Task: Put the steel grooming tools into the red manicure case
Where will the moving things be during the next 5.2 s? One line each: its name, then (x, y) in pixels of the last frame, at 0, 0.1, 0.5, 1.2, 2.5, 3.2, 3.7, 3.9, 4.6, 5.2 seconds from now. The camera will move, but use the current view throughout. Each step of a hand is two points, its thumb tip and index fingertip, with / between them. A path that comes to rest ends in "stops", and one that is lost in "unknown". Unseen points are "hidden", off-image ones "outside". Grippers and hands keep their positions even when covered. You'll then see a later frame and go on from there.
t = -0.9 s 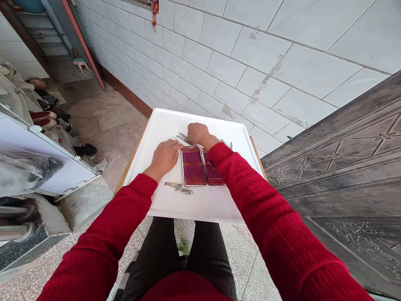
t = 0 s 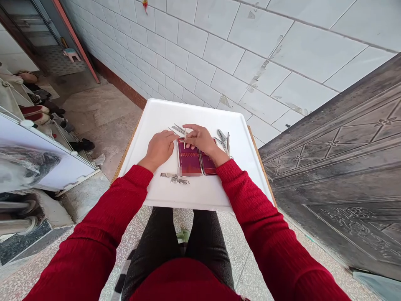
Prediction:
slim steel manicure tool: (185, 139) (183, 143) (182, 146) (181, 148) (181, 151) stops
right hand: (182, 141)/(181, 128) (182, 143)/(180, 130) (183, 145)/(177, 136) (186, 142)/(178, 140) (183, 143)/(179, 143) stops

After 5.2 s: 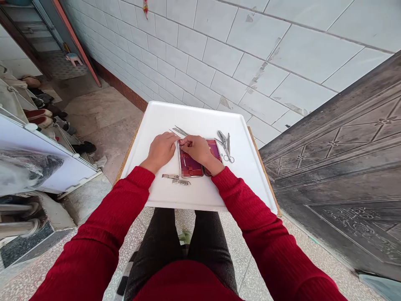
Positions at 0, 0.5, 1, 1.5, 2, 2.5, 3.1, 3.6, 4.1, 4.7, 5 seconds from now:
slim steel manicure tool: hidden hidden hidden hidden hidden (187, 137) (187, 141) (185, 144) (185, 147) (185, 154) (185, 155)
right hand: (184, 146)/(181, 147) (187, 131)/(185, 132) (190, 130)/(187, 131) (187, 129)/(185, 131) (175, 130)/(179, 126) (186, 136)/(184, 128) (184, 142)/(184, 132) (182, 143)/(183, 134) (191, 140)/(183, 136) (190, 143)/(180, 144) (189, 144)/(181, 145)

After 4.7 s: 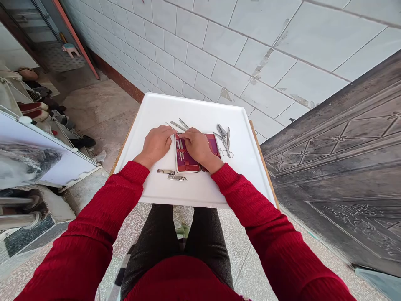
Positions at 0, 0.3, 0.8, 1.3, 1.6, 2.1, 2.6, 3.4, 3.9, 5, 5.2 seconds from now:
right hand: (186, 138)/(177, 138) (186, 138)/(177, 139) (196, 132)/(192, 131) (195, 133)/(190, 134) (194, 133)/(189, 134) (195, 132)/(190, 134) (195, 133)/(189, 134) (181, 125)/(181, 128) (179, 126)/(179, 124) (182, 132)/(184, 120) (182, 135)/(182, 125)

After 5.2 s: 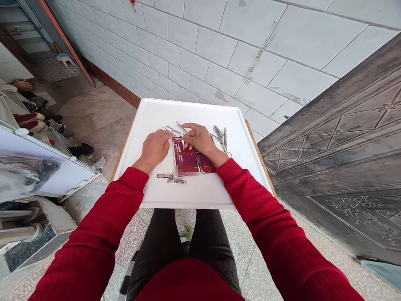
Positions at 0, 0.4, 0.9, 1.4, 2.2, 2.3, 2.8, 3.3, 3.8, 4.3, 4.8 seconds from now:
slim steel manicure tool: (183, 139) (181, 142) (182, 144) (182, 151) stops
slim steel manicure tool: hidden hidden hidden hidden (181, 128) (181, 128) (181, 127) (184, 123) (184, 129) (184, 137) (184, 142)
right hand: (180, 138)/(179, 128) (178, 142)/(177, 133) (186, 136)/(178, 137) (186, 140)/(177, 142) (190, 127)/(186, 130) (187, 127)/(185, 129) (183, 128)/(182, 127) (186, 127)/(186, 125) (184, 134)/(182, 121) (182, 136)/(181, 128) (184, 138)/(180, 135)

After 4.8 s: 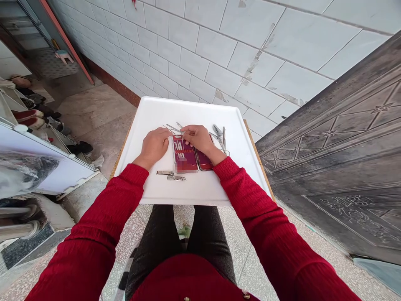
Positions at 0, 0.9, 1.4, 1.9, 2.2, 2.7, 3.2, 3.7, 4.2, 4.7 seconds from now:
slim steel manicure tool: (183, 140) (182, 149) stops
slim steel manicure tool: hidden hidden hidden (182, 127) (186, 137) (184, 142) (183, 146) (184, 145) (185, 147) (185, 148)
right hand: (183, 136)/(179, 134) (178, 132)/(175, 135) (173, 134)/(168, 130) (179, 133)/(179, 127) (183, 139)/(181, 128) (185, 143)/(181, 135) (186, 141)/(181, 144) (185, 139)/(181, 141) stops

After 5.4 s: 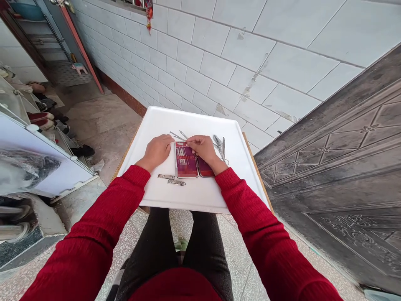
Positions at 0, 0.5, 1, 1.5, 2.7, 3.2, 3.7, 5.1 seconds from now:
flat steel manicure tool: (177, 136) (177, 136) (177, 136) (177, 136) (177, 136) (176, 137) (189, 137) (190, 154)
right hand: (187, 143)/(186, 144) (191, 142)/(189, 143) (190, 143)/(189, 145) (190, 143)/(189, 145) (180, 139)/(178, 136) (181, 141)/(177, 138) (186, 138)/(189, 137) (194, 145)/(184, 146)

